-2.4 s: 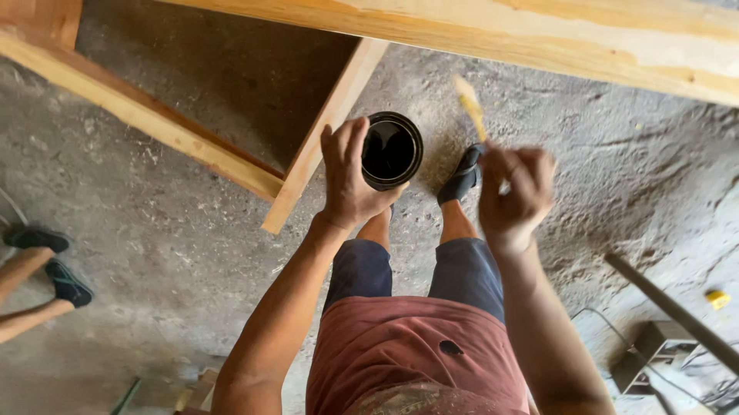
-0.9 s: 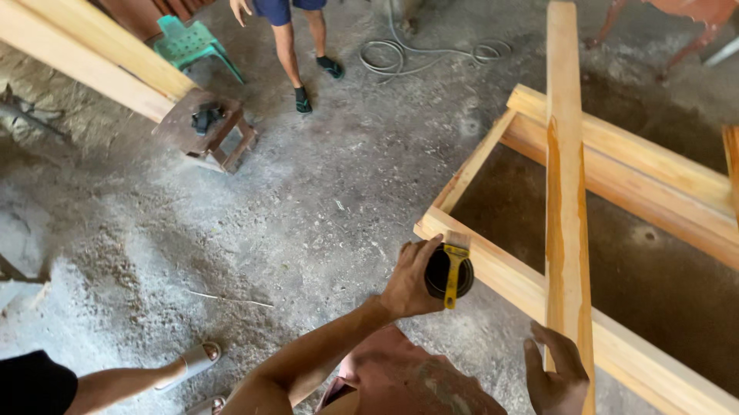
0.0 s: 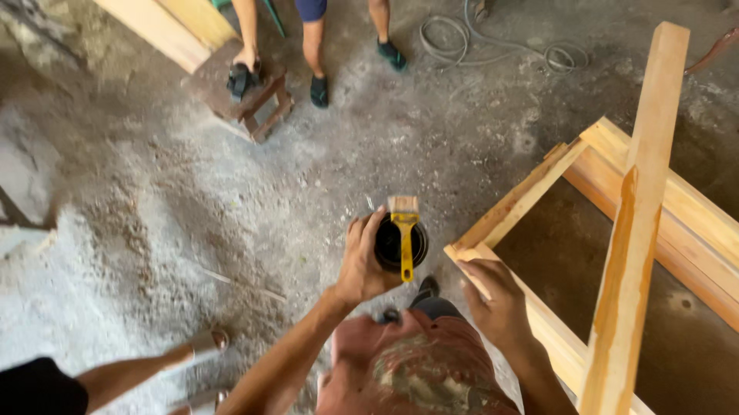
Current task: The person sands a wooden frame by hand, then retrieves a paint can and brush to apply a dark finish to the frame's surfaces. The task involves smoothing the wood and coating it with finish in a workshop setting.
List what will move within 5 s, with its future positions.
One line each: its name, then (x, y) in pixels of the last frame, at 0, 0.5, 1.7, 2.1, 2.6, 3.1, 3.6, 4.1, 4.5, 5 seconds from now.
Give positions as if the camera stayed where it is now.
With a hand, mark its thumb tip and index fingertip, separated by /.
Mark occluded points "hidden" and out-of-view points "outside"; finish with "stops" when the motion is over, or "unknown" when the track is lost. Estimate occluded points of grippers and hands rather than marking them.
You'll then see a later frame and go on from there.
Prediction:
open can of dark finish: (400, 243) (430, 146) outside outside outside outside outside outside outside (731, 85)
yellow-handled paintbrush: (405, 234) (435, 141) outside outside outside outside outside outside outside (731, 92)
long pale wooden plank: (628, 259) (628, 259) (628, 259) (628, 259) (586, 226) (560, 216) (567, 204) (575, 202) (572, 299) (572, 299)
left hand: (406, 273)/(383, 211) (435, 175)/(415, 114) (570, 7)/outside outside outside outside outside outside (734, 52)/outside (697, 81)/outside
right hand: (464, 283)/(465, 264) (501, 178)/(500, 164) (601, 52)/(612, 47) (639, 90)/(646, 90) (656, 114)/(664, 127) (642, 124)/(644, 142) (654, 121)/(664, 131) (666, 121)/(669, 124) (673, 109)/(688, 118) (698, 69)/(728, 66)

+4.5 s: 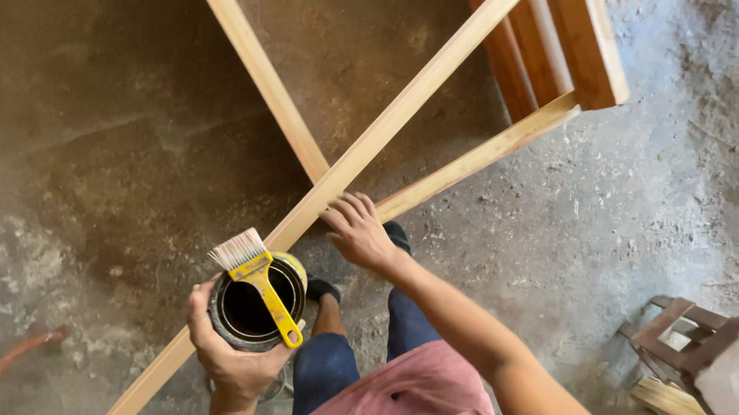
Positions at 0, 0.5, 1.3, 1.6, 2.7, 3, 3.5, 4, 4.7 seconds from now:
open can of dark finish: (256, 300) (443, 225) (685, 366) outside outside outside outside (615, 0) (578, 85)
yellow-handled paintbrush: (259, 282) (446, 207) (711, 357) outside outside outside outside outside outside
left hand: (303, 324)/(212, 284) (470, 255)/(411, 215) (697, 365)/(668, 396) outside outside outside (735, 14)/outside (627, 18)/outside (595, 90)/(565, 85)
right hand: (333, 237)/(324, 212) (504, 278)/(506, 263) outside outside outside outside outside outside outside

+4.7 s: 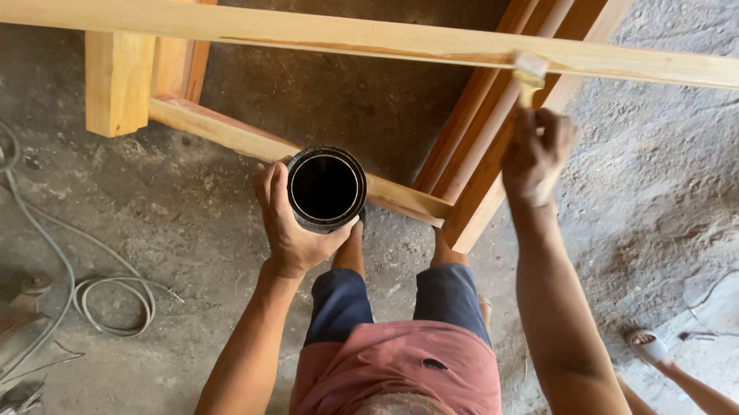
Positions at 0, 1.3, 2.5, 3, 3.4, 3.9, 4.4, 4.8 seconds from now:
open can of dark finish: (324, 188) (577, 198) (607, 153) (519, 202) (558, 215) (667, 247) outside outside
yellow-handled paintbrush: (528, 88) (644, 241) outside (597, 93) outside outside outside outside
left hand: (355, 213)/(281, 170) (561, 225)/(609, 182) (604, 180)/(602, 130) (532, 218)/(498, 194) (564, 228)/(543, 211) (667, 261)/(659, 240) outside outside
right hand: (512, 116)/(509, 104) (657, 253)/(671, 250) (720, 135)/(725, 126) (594, 129)/(594, 113) outside outside outside outside

